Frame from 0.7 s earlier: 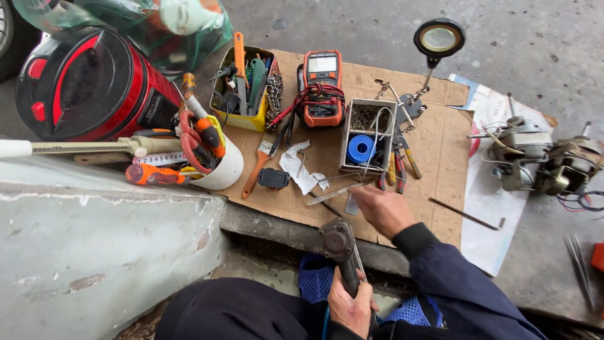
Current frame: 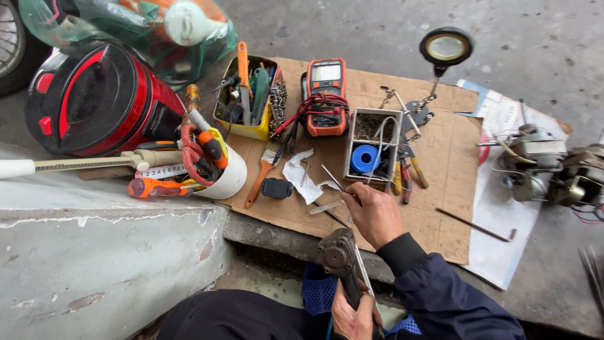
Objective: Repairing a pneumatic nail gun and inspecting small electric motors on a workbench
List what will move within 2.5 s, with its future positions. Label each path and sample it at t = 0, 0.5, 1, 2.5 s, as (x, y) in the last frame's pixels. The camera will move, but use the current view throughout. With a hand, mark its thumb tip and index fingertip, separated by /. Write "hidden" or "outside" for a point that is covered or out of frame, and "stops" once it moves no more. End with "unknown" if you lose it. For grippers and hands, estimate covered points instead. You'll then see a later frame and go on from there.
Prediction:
pneumatic nail gun: (346, 270) (348, 274) (353, 272) (387, 270)
small silver hex key: (335, 180) (400, 240) (440, 267) (465, 267)
left hand: (369, 296)/(367, 291) (370, 297)/(365, 290) (375, 293)/(369, 285) (401, 305)/(383, 285)
right hand: (343, 195)/(349, 199) (400, 260)/(399, 267) (432, 278)/(429, 279) (498, 275)/(494, 289)

